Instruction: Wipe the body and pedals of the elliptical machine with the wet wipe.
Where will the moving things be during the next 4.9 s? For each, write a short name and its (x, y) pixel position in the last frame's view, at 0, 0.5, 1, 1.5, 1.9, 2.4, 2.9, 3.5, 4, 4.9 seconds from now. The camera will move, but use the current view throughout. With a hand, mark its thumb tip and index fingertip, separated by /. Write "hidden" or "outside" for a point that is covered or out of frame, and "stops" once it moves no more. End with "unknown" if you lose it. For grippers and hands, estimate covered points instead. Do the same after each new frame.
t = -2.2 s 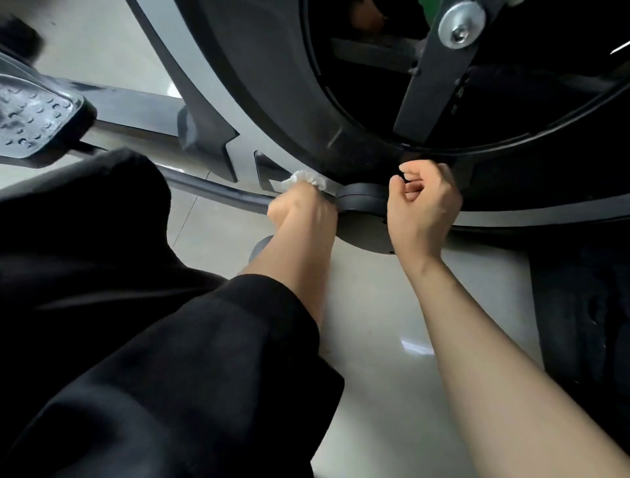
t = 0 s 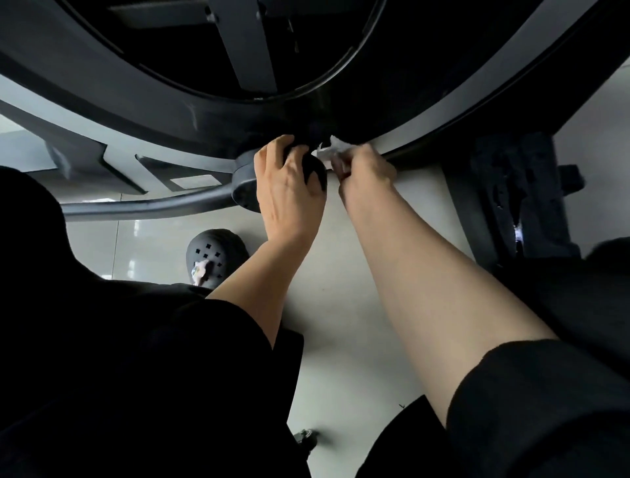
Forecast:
crumpled white wet wipe: (332, 152) (296, 95) (352, 132) (424, 134) (441, 122) (442, 81) (468, 106) outside outside hidden
left hand: (305, 174)/(300, 152) (268, 141)/(262, 96) (273, 155)/(270, 91) (324, 168)/(318, 104) (352, 165)/(368, 115) (349, 148)/(374, 99) (367, 119)/(398, 65) outside outside unknown
right hand: (343, 159)/(346, 160) (309, 104)/(314, 107) (355, 136)/(357, 138) (444, 149)/(432, 140) (457, 132)/(456, 128) (451, 94)/(461, 82) (471, 114)/(487, 102) outside outside unknown

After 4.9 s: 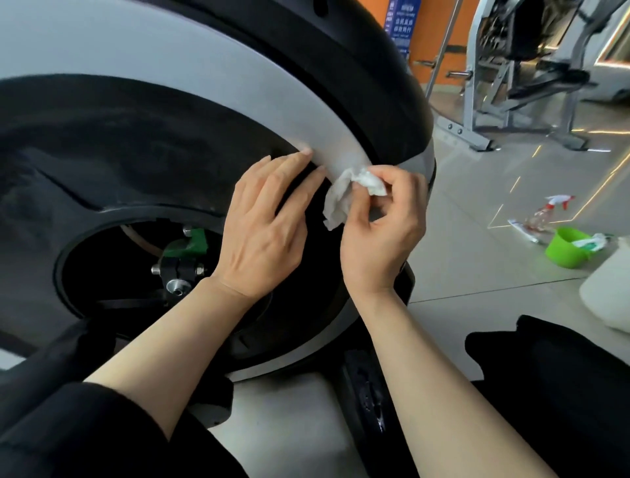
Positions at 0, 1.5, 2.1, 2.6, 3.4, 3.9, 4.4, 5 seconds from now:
crumpled white wet wipe: (348, 190) (176, 63) (64, 30) outside outside (415, 108) (388, 64) (415, 90)
left hand: (290, 198)/(310, 164) (125, 156)/(67, 65) (56, 149)/outside (42, 133)/outside (198, 94)/outside (309, 132)/(327, 35) (363, 153)/(380, 70) (355, 145)/(381, 76)
right hand: (365, 184)/(366, 177) (183, 63)/(177, 56) (84, 33)/(63, 19) outside outside (423, 117)/(421, 92) (409, 68)/(399, 43) (426, 98)/(421, 86)

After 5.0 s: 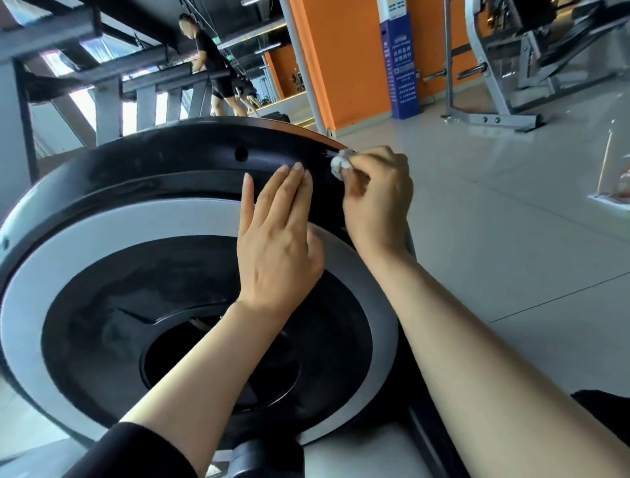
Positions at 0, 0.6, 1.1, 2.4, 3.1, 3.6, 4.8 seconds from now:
crumpled white wet wipe: (341, 164) (325, 142) (346, 155) (325, 148) (384, 208) (393, 221) (407, 324)
left hand: (302, 224)/(300, 173) (305, 176)/(299, 158) (305, 176)/(299, 158) (302, 177)/(299, 157) (341, 280)/(348, 226) (351, 281)/(349, 227) (349, 324)/(369, 287)
right hand: (351, 166)/(345, 159) (327, 141)/(333, 150) (348, 155)/(351, 166) (333, 163)/(316, 144) (390, 218)/(384, 199) (403, 232)/(396, 214) (410, 335)/(406, 325)

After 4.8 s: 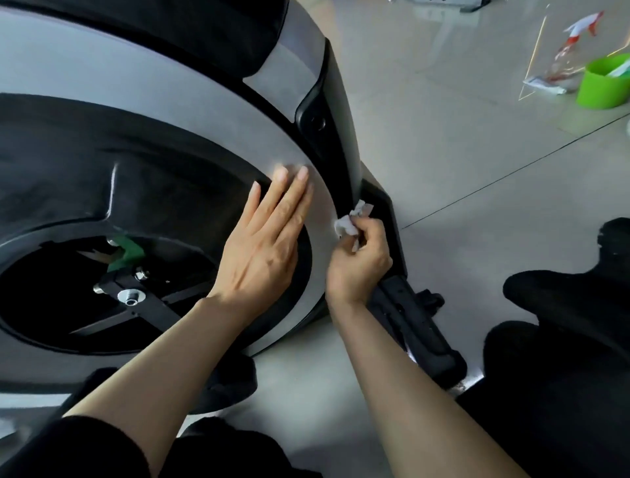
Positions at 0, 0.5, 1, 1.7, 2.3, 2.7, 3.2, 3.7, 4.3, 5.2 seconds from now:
crumpled white wet wipe: (350, 221) (375, 220) (371, 224) (386, 267) (368, 295) (401, 310) (396, 305) (371, 306) (400, 343) (453, 362)
left hand: (281, 228)/(301, 177) (316, 278)/(336, 244) (318, 279)/(340, 245) (333, 321)/(350, 281) (336, 334)/(345, 297) (365, 356)/(376, 316) (365, 360)/(374, 319) (360, 342)/(365, 328) (372, 360)/(373, 339) (380, 375)/(381, 351)
right hand: (353, 232)/(349, 222) (377, 229)/(377, 217) (371, 223)/(371, 225) (391, 271)/(387, 264) (375, 304)/(371, 298) (412, 315)/(405, 317) (408, 307)/(401, 302) (379, 307)/(377, 308) (410, 353)/(406, 350) (462, 371)/(456, 360)

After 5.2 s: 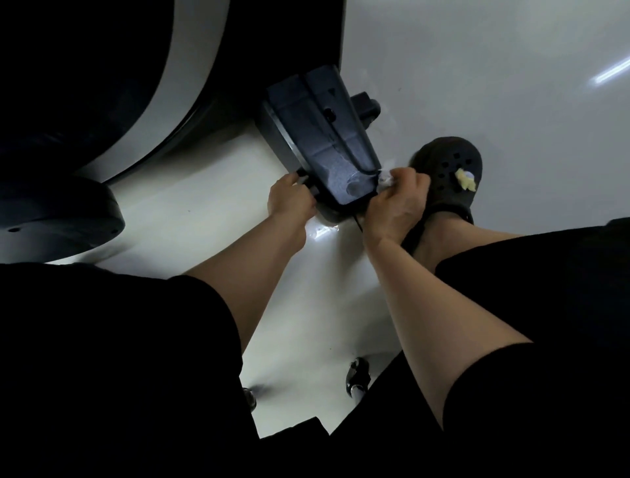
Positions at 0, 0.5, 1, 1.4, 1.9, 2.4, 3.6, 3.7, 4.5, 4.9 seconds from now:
crumpled white wet wipe: (385, 180) (293, 161) (253, 115) (309, 200) (324, 226) (363, 188) outside outside outside outside
left hand: (301, 199)/(302, 172) (278, 173)/(287, 164) (247, 139)/(239, 136) (320, 199)/(320, 202) (328, 236)/(331, 233) (322, 208)/(309, 189) outside outside unknown
right hand: (394, 189)/(388, 178) (309, 173)/(304, 159) (336, 143)/(325, 117) (359, 165)/(354, 148) (325, 238)/(325, 232) (371, 185)/(369, 176) outside outside outside outside

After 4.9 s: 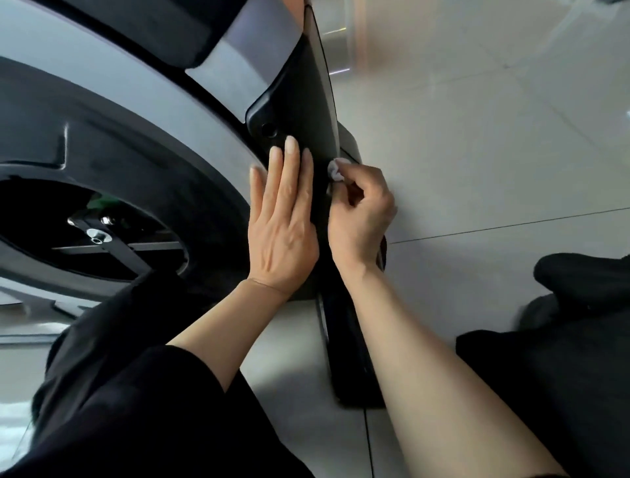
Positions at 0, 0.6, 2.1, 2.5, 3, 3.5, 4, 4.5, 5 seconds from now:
crumpled white wet wipe: (337, 169) (373, 199) (383, 247) (384, 264) (379, 231) (380, 235) (383, 298) (390, 353) (384, 294)
left hand: (297, 195)/(293, 147) (349, 235)/(355, 204) (360, 243)/(353, 200) (364, 255)/(356, 211) (379, 287)/(351, 244) (372, 303)/(354, 257) (372, 368)/(346, 334) (378, 379)/(358, 353) (393, 301)/(394, 300)
right hand: (342, 181)/(334, 168) (373, 207)/(369, 197) (379, 246)/(377, 246) (381, 263)/(376, 260) (379, 237)/(372, 235) (380, 240)/(373, 238) (392, 312)/(378, 308) (385, 352)/(384, 354) (382, 300)/(383, 300)

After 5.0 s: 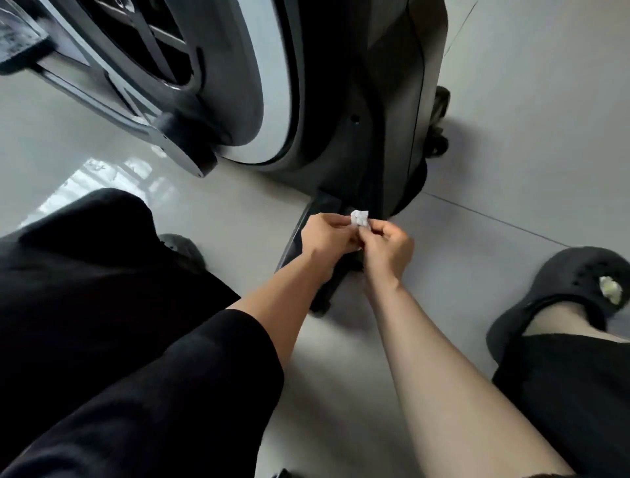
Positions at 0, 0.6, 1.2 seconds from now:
crumpled white wet wipe: (359, 219) (395, 94) outside
left hand: (361, 228)/(363, 229) (341, 91)/(331, 85) outside
right hand: (355, 224)/(357, 225) (396, 91)/(388, 79) outside

